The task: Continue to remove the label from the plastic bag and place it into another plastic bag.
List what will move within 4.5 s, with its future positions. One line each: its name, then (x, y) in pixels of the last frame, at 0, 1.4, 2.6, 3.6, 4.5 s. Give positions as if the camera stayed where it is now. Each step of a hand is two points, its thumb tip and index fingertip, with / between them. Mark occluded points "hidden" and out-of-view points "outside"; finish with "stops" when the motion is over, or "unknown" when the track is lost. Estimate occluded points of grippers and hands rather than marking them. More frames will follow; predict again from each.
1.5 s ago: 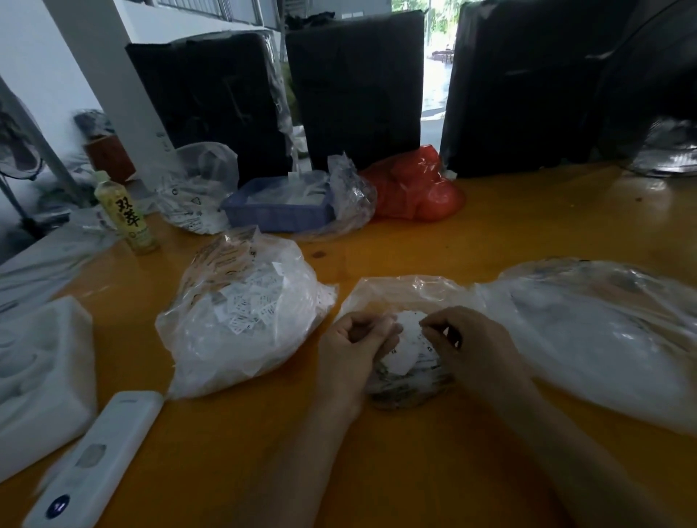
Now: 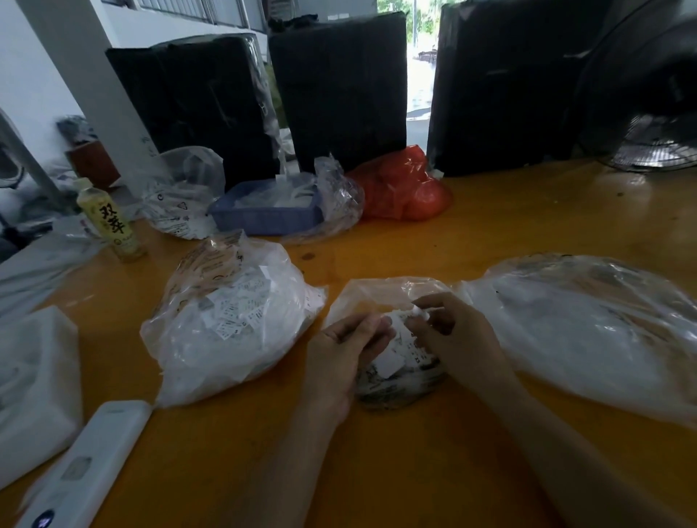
small white printed label: (407, 317) (412, 314) (397, 323) (386, 322) hidden
left hand: (377, 314)/(382, 312) (386, 321)/(391, 315) (389, 320)/(389, 309) (391, 321)/(386, 306) (246, 300)/(249, 289)
right hand: (408, 318)/(412, 303) (413, 314)/(411, 318) (399, 331)/(400, 318) (404, 320)/(406, 320) (521, 324)/(516, 321)

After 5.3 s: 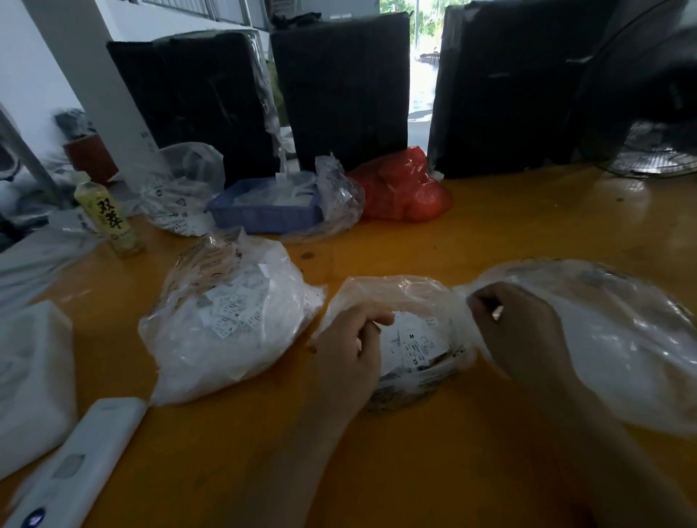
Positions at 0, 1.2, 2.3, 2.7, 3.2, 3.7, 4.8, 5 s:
small white printed label: hidden hidden hidden hidden (421, 303) (415, 307) (419, 309) (413, 318)
thin white string fastener: (497, 312) (370, 339) (355, 322) (344, 321) hidden hidden hidden hidden
left hand: (368, 317)/(393, 316) (362, 314)/(373, 320) (368, 311)/(366, 312) (367, 315)/(363, 308) (384, 316)/(381, 309) (386, 322)/(387, 314) (394, 329)/(393, 319) (394, 328)/(393, 319)
right hand: (475, 298)/(473, 297) (492, 307)/(492, 284) (432, 317)/(431, 310) (420, 335)/(430, 335) (435, 304)/(436, 298) (431, 306)/(434, 297) (434, 307)/(433, 299) (428, 315)/(427, 306)

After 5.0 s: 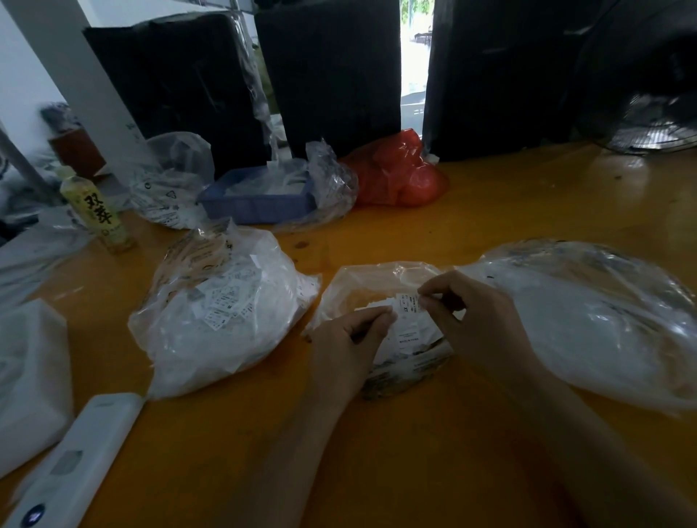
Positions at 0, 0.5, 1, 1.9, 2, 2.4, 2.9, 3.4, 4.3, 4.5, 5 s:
small white printed label: (407, 304) (416, 294) (407, 305) (406, 306) (395, 310) (391, 312) (416, 281) (405, 297) (366, 315) (359, 318) (348, 283)
left hand: (388, 315)/(388, 306) (386, 316)/(386, 306) (392, 318)/(391, 308) (386, 308)/(390, 307) (386, 310)/(391, 309) (383, 307)/(383, 303) (376, 302)/(378, 297) (375, 301)/(379, 297) (380, 299)/(382, 296) (382, 300)/(389, 302) (333, 284)/(337, 267)
right hand: (423, 300)/(421, 291) (435, 287)/(428, 273) (425, 298)/(417, 287) (416, 302)/(408, 294) (400, 317)/(400, 307) (395, 318)/(395, 318) (429, 287)/(433, 270) (424, 296)/(422, 289) (396, 315)/(399, 316) (391, 313)/(389, 312) (418, 296)/(424, 293)

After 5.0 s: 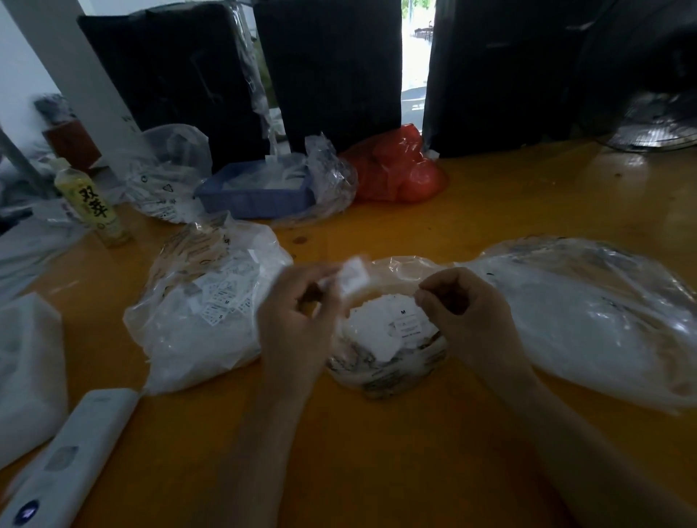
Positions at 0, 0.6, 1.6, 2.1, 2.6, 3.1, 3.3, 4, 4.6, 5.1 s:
small white printed label: (347, 279) (231, 274) hidden hidden hidden hidden hidden hidden hidden hidden
small white printed label: hidden hidden hidden hidden hidden hidden hidden (417, 294) (436, 282) (411, 295)
thin white string fastener: hidden hidden (490, 288) (399, 306) (396, 310) (391, 307) (333, 301) (334, 304) hidden hidden
left hand: (332, 280)/(337, 263) (234, 267)/(243, 266) (380, 305)/(395, 308) (396, 302)/(395, 292) (390, 313)/(391, 305) (377, 306)/(378, 302) (353, 301)/(351, 290) (363, 302)/(359, 289) (364, 297)/(370, 293) (378, 300)/(383, 300)
right hand: (418, 292)/(424, 289) (506, 291)/(505, 305) (477, 260)/(465, 272) (407, 306)/(394, 305) (406, 304)/(411, 319) (404, 301)/(399, 306) (408, 335)/(379, 317) (426, 293)/(429, 279) (431, 282)/(430, 283) (415, 295)/(416, 286)

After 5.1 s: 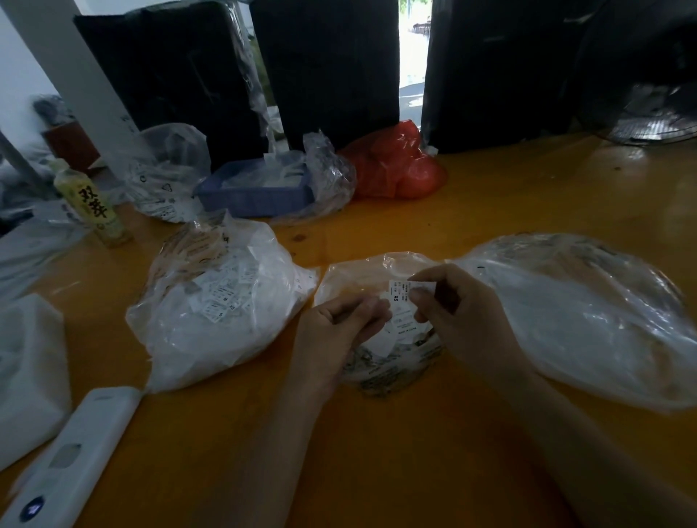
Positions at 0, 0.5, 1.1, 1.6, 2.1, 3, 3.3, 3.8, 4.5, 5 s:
small white printed label: (409, 291) (406, 296) (396, 309) (386, 301) (386, 300) (221, 275) hidden hidden hidden hidden
thin white string fastener: hidden hidden hidden hidden hidden hidden (506, 276) (406, 286) (390, 304) (336, 300)
left hand: (376, 295)/(382, 295) (373, 297)/(377, 292) (380, 301)/(380, 293) (383, 300)/(380, 293) (376, 300)/(377, 284) (244, 292)/(246, 277) (220, 272)/(220, 250) (398, 297)/(398, 280) (381, 299)/(386, 300) (360, 294)/(355, 285)
right hand: (414, 290)/(414, 282) (410, 295)/(410, 286) (402, 305)/(398, 296) (394, 309)/(389, 303) (409, 294)/(417, 295) (535, 293)/(527, 305) (487, 262)/(477, 259) (419, 288)/(408, 281) (403, 296)/(405, 291) (402, 345)/(377, 329)

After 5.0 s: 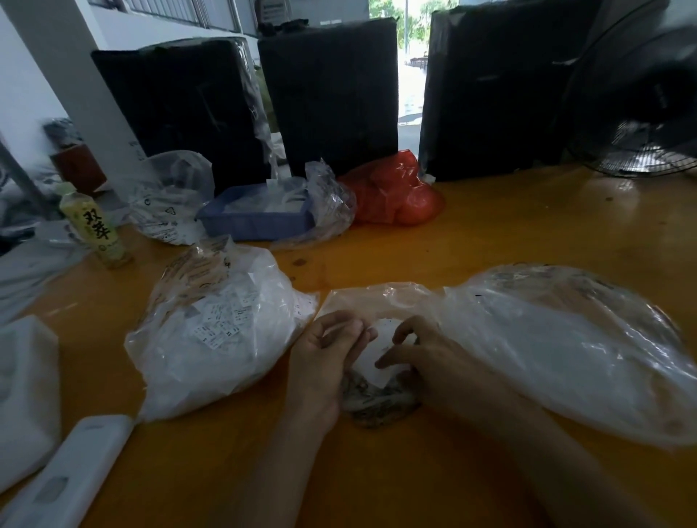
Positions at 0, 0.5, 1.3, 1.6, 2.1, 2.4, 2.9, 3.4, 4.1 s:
small white printed label: hidden (417, 330) (412, 308) (410, 311) (397, 329) (408, 316) (409, 311) (399, 323) (405, 315)
thin white string fastener: (335, 329) (334, 333) hidden hidden (369, 355) hidden hidden hidden hidden
left hand: (359, 322)/(354, 314) (358, 324)/(360, 315) (365, 319)/(372, 320) (371, 324)/(374, 322) (375, 326)/(372, 318) (380, 325)/(375, 317) (383, 327)/(375, 318) (372, 325)/(371, 315) (374, 325)/(374, 316)
right hand: (400, 375)/(375, 358) (428, 308)/(427, 303) (423, 310)/(426, 302) (420, 313)/(424, 306) (401, 327)/(403, 325) (416, 313)/(422, 308) (417, 309)/(425, 305) (407, 320)/(413, 315) (414, 313)/(420, 311)

